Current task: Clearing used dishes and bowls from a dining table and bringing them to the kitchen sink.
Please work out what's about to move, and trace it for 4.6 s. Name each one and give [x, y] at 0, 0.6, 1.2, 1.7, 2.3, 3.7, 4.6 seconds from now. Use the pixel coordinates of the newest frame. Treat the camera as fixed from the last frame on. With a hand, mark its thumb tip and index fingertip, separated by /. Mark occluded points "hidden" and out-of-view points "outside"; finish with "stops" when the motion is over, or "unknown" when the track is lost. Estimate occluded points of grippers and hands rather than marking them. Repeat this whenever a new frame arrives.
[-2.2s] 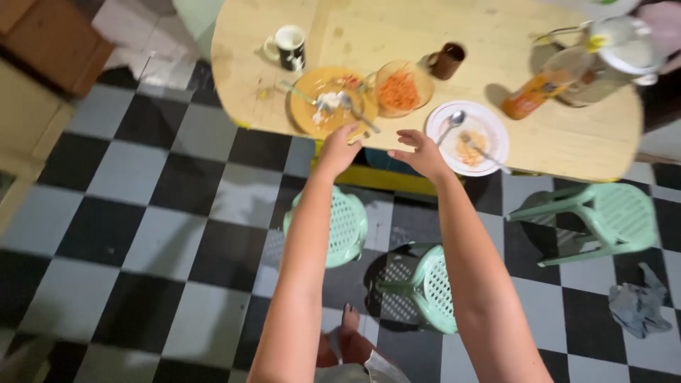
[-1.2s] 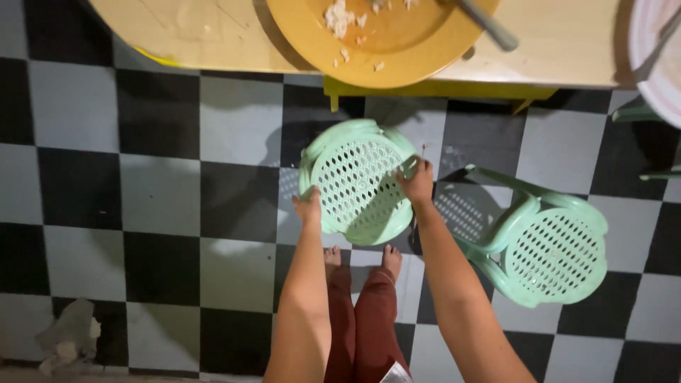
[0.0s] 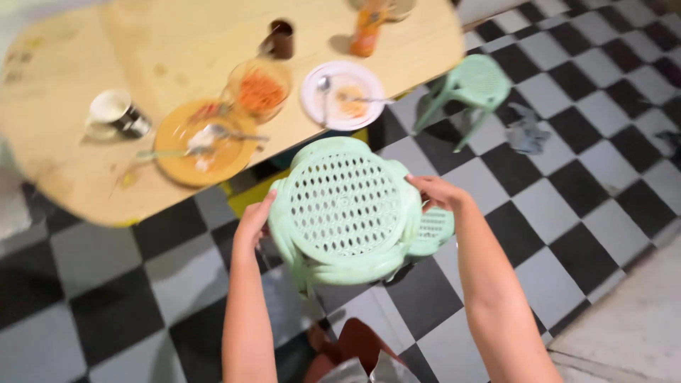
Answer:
green plastic stool with lattice seat: [344, 207] [482, 181] [452, 202] [444, 191] [451, 183] outside outside
left hand: [271, 192]/[278, 210] [418, 151]/[405, 167] [404, 183]/[395, 195] [394, 179]/[390, 187] [390, 173]/[396, 178] outside outside
right hand: [407, 177]/[402, 186] [547, 181]/[529, 197] [493, 195]/[489, 211] [487, 186]/[478, 194] [494, 175]/[479, 175] outside outside

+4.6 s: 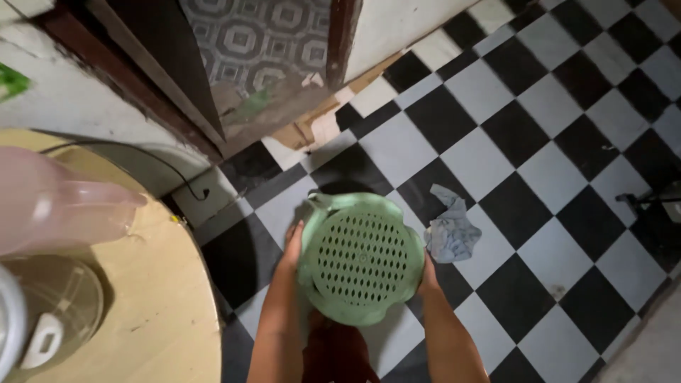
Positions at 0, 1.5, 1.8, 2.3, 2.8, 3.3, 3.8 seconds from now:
green plastic stool with lattice seat: [362, 259] [217, 224] [206, 218] [9, 374] stops
left hand: [302, 219]/[299, 219] [201, 248]/[191, 256] [197, 240]/[182, 246] [202, 201]/[195, 197] outside outside outside
right hand: [424, 247]/[408, 246] [279, 180]/[285, 183] [274, 190]/[277, 175] [195, 178]/[194, 170] outside outside outside

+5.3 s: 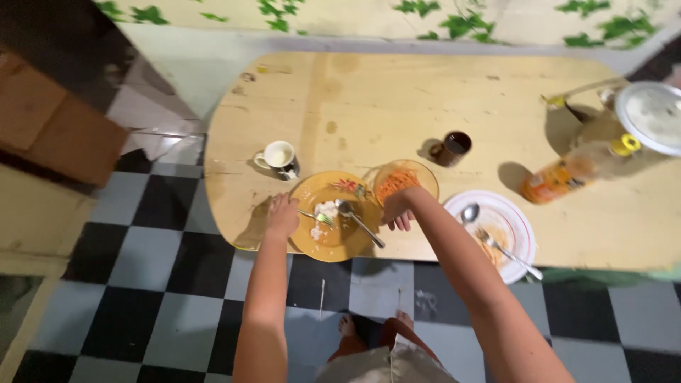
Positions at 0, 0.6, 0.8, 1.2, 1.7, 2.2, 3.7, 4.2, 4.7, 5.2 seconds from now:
yellow floral plate: [334, 215] [337, 218] [329, 222] [316, 209] [430, 191] [505, 242] [442, 201] [432, 195] [447, 184] [409, 205]
metal spoon: [468, 215] [468, 215] [468, 215] [468, 215] hidden hidden [493, 206] [478, 208] [455, 239] [488, 234]
metal fork: [509, 254] [509, 254] [509, 254] [509, 254] [509, 254] [509, 254] [509, 254] [509, 254] [509, 254] [491, 231]
left hand: [293, 215]/[297, 200] [297, 214]/[293, 205] [287, 219]/[277, 207] [265, 200]/[255, 188] [374, 171]/[360, 160] [450, 221]/[444, 205] [394, 222]/[380, 201] [391, 218]/[376, 199] [408, 207]/[394, 190] [364, 224]/[352, 209]
right hand: [377, 222]/[391, 227] [366, 230]/[367, 236] [356, 235]/[347, 233] [350, 217]/[352, 215] [455, 197]/[458, 190] [529, 234]/[526, 225] [439, 217]/[441, 211] [434, 213]/[436, 210] [437, 223]/[443, 220] [491, 232]/[492, 222]

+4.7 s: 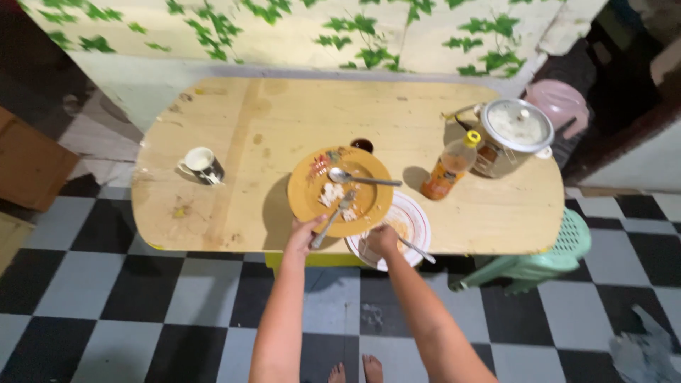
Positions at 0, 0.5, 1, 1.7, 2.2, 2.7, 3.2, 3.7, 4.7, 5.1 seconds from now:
yellow floral plate: [340, 191] [310, 211] [303, 221] [314, 232] [313, 230] [326, 222] [320, 217] [322, 217] [323, 214] [315, 217]
metal spoon: [362, 179] [362, 179] [362, 179] [362, 179] [362, 179] [355, 225] [384, 206] [404, 233] [400, 242] [400, 242]
metal fork: [334, 218] [334, 218] [334, 218] [334, 218] [334, 218] [334, 218] [334, 218] [334, 218] [363, 241] [406, 248]
metal spoon: [367, 245] [394, 238] [396, 230] [399, 223] [403, 224] [402, 235] [401, 252] stops
metal fork: [415, 249] [400, 237] [401, 231] [404, 224] [406, 227] [407, 238] [409, 252] stops
left hand: [326, 218]/[317, 204] [288, 235]/[280, 223] [281, 246]/[272, 231] [292, 256]/[284, 240] [292, 254]/[282, 237] [309, 250]/[299, 235] [311, 247]/[300, 231] [316, 246]/[306, 232] [324, 242]/[304, 229] [313, 245]/[295, 234]
right hand: [369, 236]/[375, 234] [415, 243]/[417, 233] [413, 245]/[417, 242] [410, 239]/[415, 241] [410, 248]/[410, 249] [370, 212]/[377, 206] [390, 212]/[392, 210] [415, 247]/[422, 250] [361, 251]/[366, 243] [407, 267]/[411, 256]

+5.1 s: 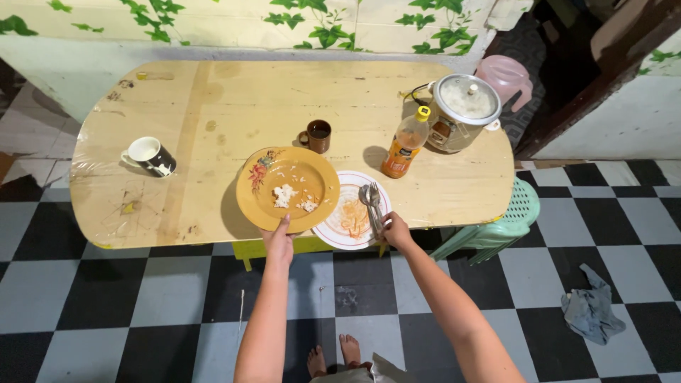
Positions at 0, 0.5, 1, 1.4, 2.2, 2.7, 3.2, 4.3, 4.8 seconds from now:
yellow floral plate: [287, 189] [296, 190] [300, 194] [311, 201] [305, 212] [301, 207] [307, 205] [312, 202] [316, 204]
metal spoon: [371, 207] [371, 207] [378, 206] [377, 186] [329, 209] [305, 230] [345, 212] [329, 215] [317, 206]
left hand: [287, 216]/[269, 208] [292, 216]/[276, 207] [291, 219]/[284, 210] [291, 220]/[287, 209] [275, 214]/[280, 209] [276, 210]/[275, 203] [283, 206]/[282, 198] [294, 202]/[289, 192] [301, 202]/[296, 193]
right hand: [380, 232]/[383, 222] [386, 224]/[392, 224] [387, 220]/[393, 219] [391, 194]/[391, 187] [353, 234]/[347, 220] [336, 257]/[328, 241] [371, 244]/[361, 226] [355, 248]/[345, 229] [341, 243]/[335, 221]

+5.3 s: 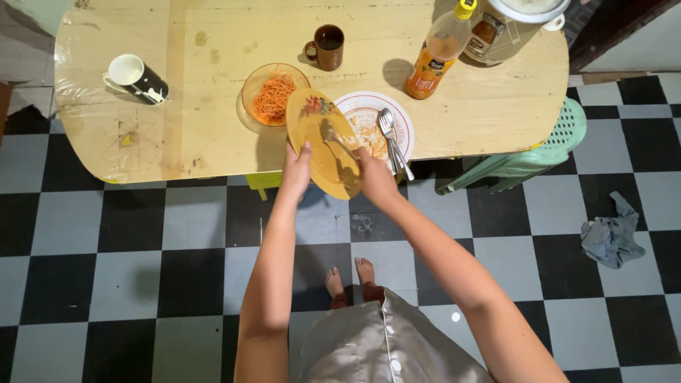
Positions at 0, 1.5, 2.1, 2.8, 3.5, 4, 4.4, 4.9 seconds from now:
yellow floral plate: [325, 144] [325, 136] [328, 135] [329, 135] [326, 128] [326, 120] [336, 124] [327, 116]
metal spoon: [339, 141] [367, 155] [364, 151] [355, 155] [342, 158] [350, 165] [370, 156] [381, 158]
left hand: [306, 143]/[300, 129] [304, 131]/[303, 125] [306, 127]/[304, 122] [312, 124]/[311, 117] [312, 118]/[309, 112] [309, 115]/[305, 105] [321, 120]/[311, 106] [305, 109]/[304, 102]
right hand: [361, 165]/[357, 154] [389, 184]/[383, 169] [384, 181]/[379, 169] [373, 179]/[374, 171] [367, 188]/[366, 176] [377, 186]/[374, 176] [388, 177]/[384, 170] [397, 182]/[393, 173]

